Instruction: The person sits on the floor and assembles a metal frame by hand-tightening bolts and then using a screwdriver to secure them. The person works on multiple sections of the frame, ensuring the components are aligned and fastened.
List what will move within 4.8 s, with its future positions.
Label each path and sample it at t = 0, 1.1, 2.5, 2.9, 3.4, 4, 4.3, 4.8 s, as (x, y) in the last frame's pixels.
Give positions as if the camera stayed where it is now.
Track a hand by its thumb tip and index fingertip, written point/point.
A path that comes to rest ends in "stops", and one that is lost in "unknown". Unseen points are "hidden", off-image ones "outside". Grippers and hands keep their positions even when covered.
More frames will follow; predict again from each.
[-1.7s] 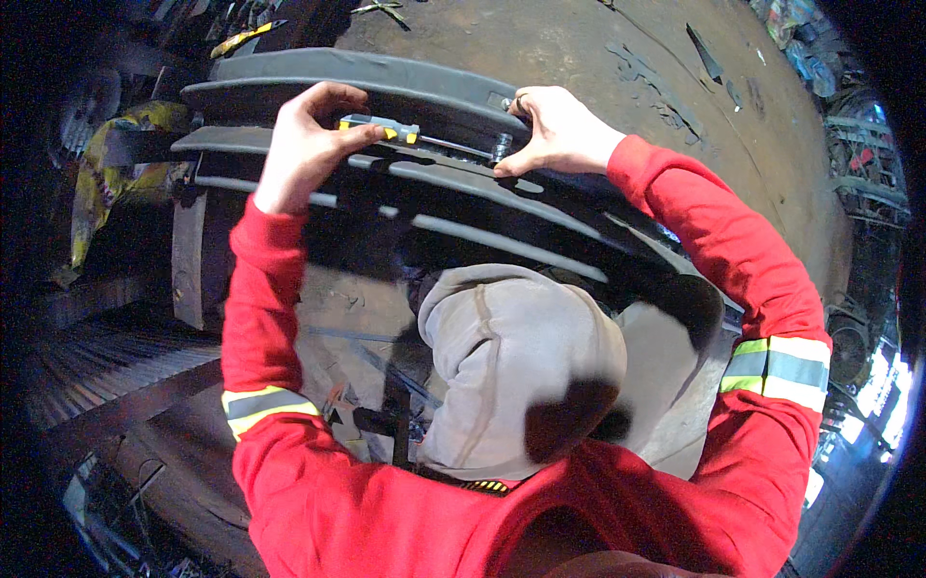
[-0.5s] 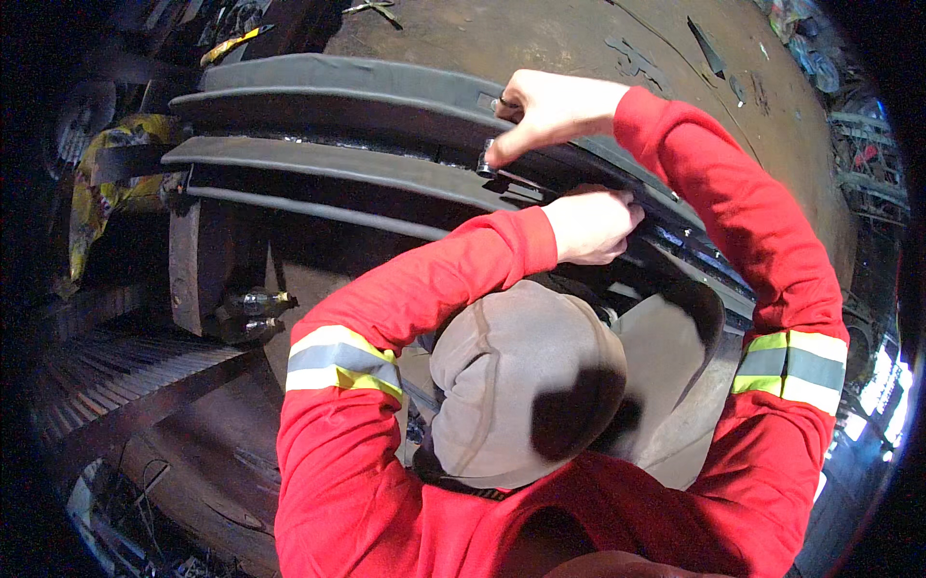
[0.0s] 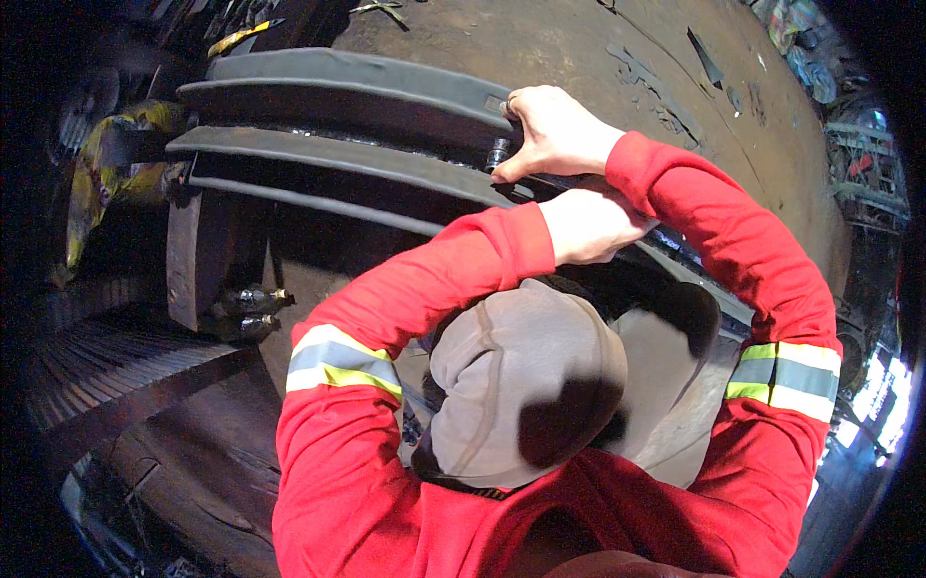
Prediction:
yellow and black screwdriver: (547, 184) (335, 143) (402, 145) (414, 124) (554, 148) (545, 190) (517, 180) (457, 163)
left hand: (625, 232)/(651, 219) (285, 158)/(296, 129) (381, 152)/(380, 127) (356, 66)/(348, 46) (680, 177)/(692, 162) (617, 239)/(623, 223) (616, 233)/(626, 213) (493, 248)/(538, 216)
right hand: (503, 173)/(526, 130) (502, 172)/(526, 131) (505, 174)/(520, 128) (502, 178)/(515, 125) (557, 120)/(531, 120) (493, 172)/(518, 127) (505, 174)/(526, 130) (504, 166)/(522, 128)

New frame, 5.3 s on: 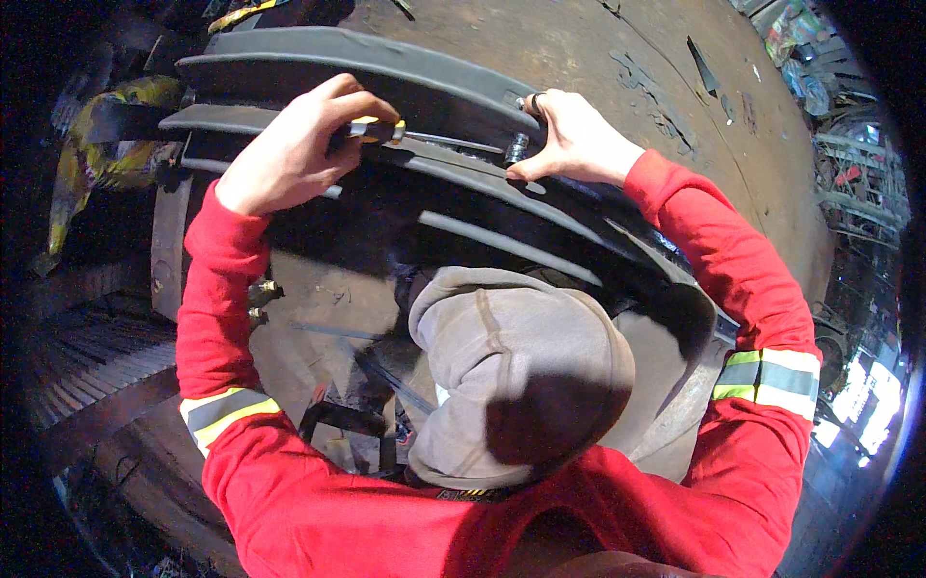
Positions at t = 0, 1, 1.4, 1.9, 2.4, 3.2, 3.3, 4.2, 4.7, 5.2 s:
yellow and black screwdriver: (399, 133) (419, 116) (425, 132) (510, 78) (552, 190) hidden hidden (398, 122) (409, 132) (420, 131)
left hand: (342, 145)/(390, 114) (394, 117)/(392, 79) (403, 138)/(386, 107) (582, 51)/outside (629, 244)/(634, 232) (635, 240)/(635, 235) (661, 239)/(668, 235) (353, 134)/(374, 103) (374, 140)/(388, 111) (392, 136)/(398, 113)

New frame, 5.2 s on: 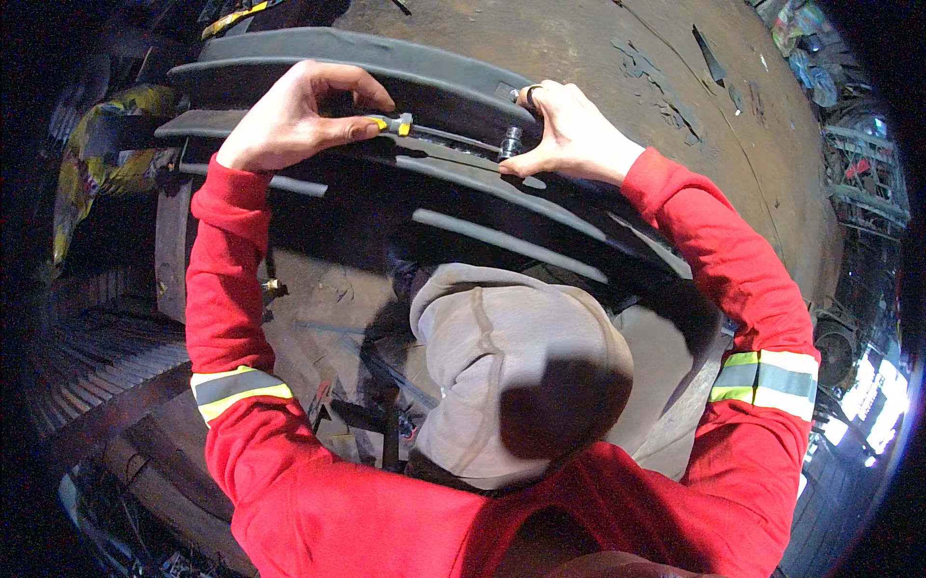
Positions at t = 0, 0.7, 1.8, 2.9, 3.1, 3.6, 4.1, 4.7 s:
yellow and black screwdriver: (407, 127) (444, 102) hidden (399, 133) (395, 131) (407, 128) (419, 127) (485, 120)
left hand: (377, 134)/(384, 111) (392, 17)/(386, 5) (636, 255)/(659, 249) (358, 147)/(402, 113) (353, 142)/(395, 112) (369, 136)/(399, 97) (408, 107)/(408, 89) outside
right hand: (509, 161)/(529, 116) (523, 163)/(523, 134) (515, 162)/(533, 121) (513, 157)/(531, 116) (512, 159)/(529, 118) (514, 159)/(530, 117) (509, 160)/(528, 117) (524, 143)/(529, 133)

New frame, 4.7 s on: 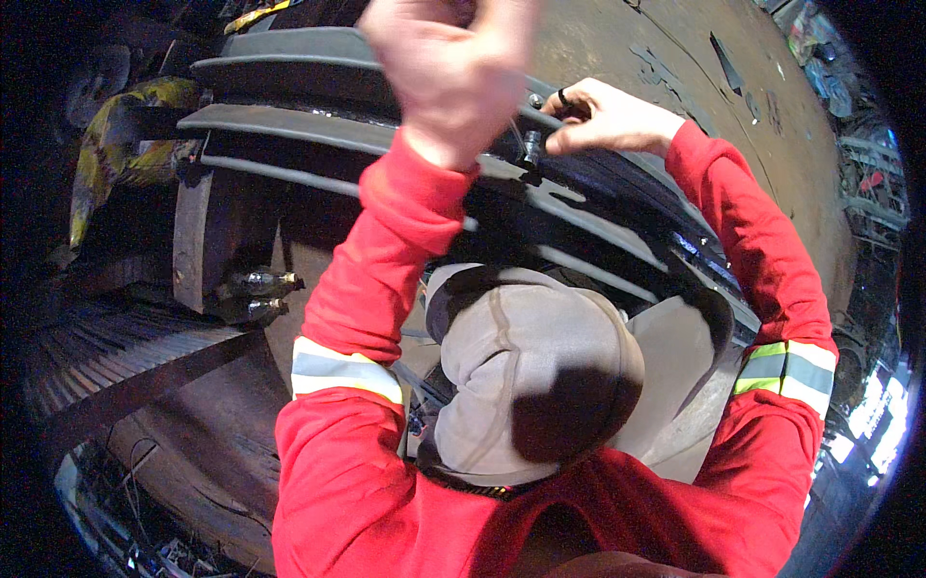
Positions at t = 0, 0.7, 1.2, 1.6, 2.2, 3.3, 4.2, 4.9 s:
yellow and black screwdriver: (512, 121) (599, 202) (610, 208) (620, 214) (406, 146) (430, 130) (481, 69) (608, 192)
left hand: outside (683, 268)/(678, 251) (639, 243)/(645, 227) (647, 289)/(675, 287) (355, 162)/(399, 126) (384, 141)/(415, 107) (521, 31)/(502, 2) (676, 275)/(682, 251)
right hand: (548, 146)/(552, 138) (547, 103)/(544, 122) (532, 166)/(553, 123) (537, 162)/(555, 126) (536, 163)/(553, 121) (533, 169)/(552, 123) (533, 114)/(571, 141) (544, 99)/(541, 120)

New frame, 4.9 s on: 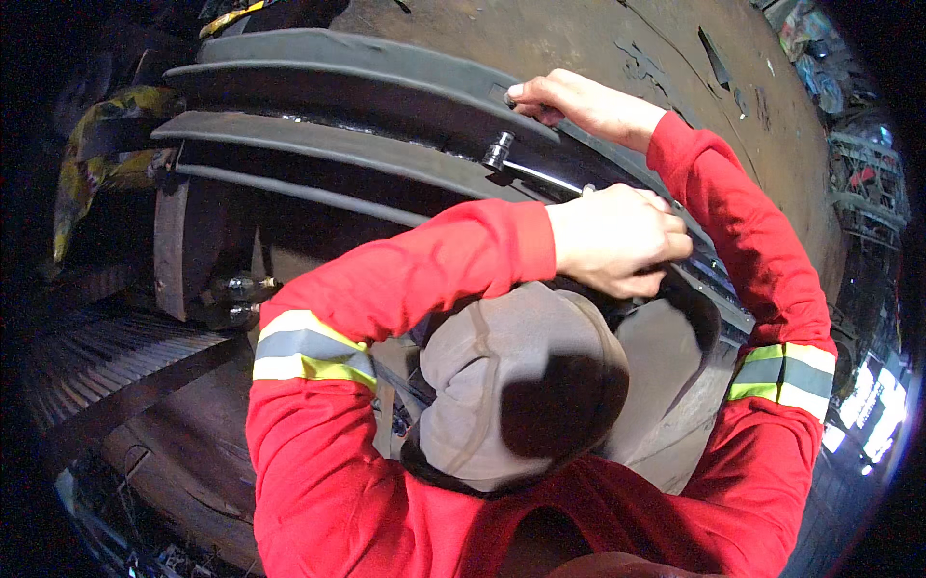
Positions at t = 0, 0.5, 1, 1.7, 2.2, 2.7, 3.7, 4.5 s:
yellow and black screwdriver: (583, 192) (559, 185) (536, 141) (442, 1) (460, 52) (495, 86) (522, 77) (500, 78)
chrome socket: (498, 152) (497, 150) (457, 139) (401, 127) stops
left hand: (656, 279)/(662, 253) (627, 244)/(631, 230) (600, 223)/(599, 199) outside (483, 1)/outside (520, 51)/outside (538, 80)/(556, 20) (531, 74)/(526, 11)
right hand: (512, 97)/(511, 118) (519, 137)/(499, 87) (497, 115)/(486, 103) (468, 119)/(472, 93) (506, 194)/(501, 166) (510, 200)/(500, 176) (503, 188)/(509, 177) (512, 193)/(516, 183)

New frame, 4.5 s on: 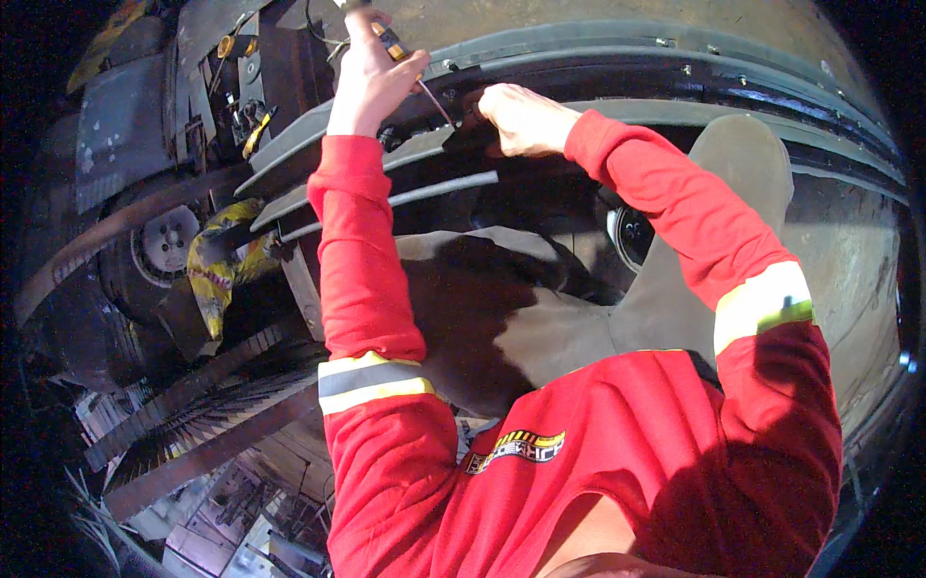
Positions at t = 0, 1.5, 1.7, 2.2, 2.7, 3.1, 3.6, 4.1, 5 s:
yellow and black screwdriver: (411, 69) (299, 35) outside (629, 26) (637, 35) (638, 37) (628, 37) (618, 27) (646, 39)
left hand: (425, 51)/(383, 21) (308, 7)/(236, 23) outside (629, 8)/outside (639, 17)/outside (641, 19)/outside (632, 17)/outside (623, 7)/outside (659, 20)/outside
right hand: (504, 130)/(501, 121) (684, 123)/(676, 98) (693, 131)/(687, 104) (697, 135)/(694, 105) (694, 136)/(687, 109) stops

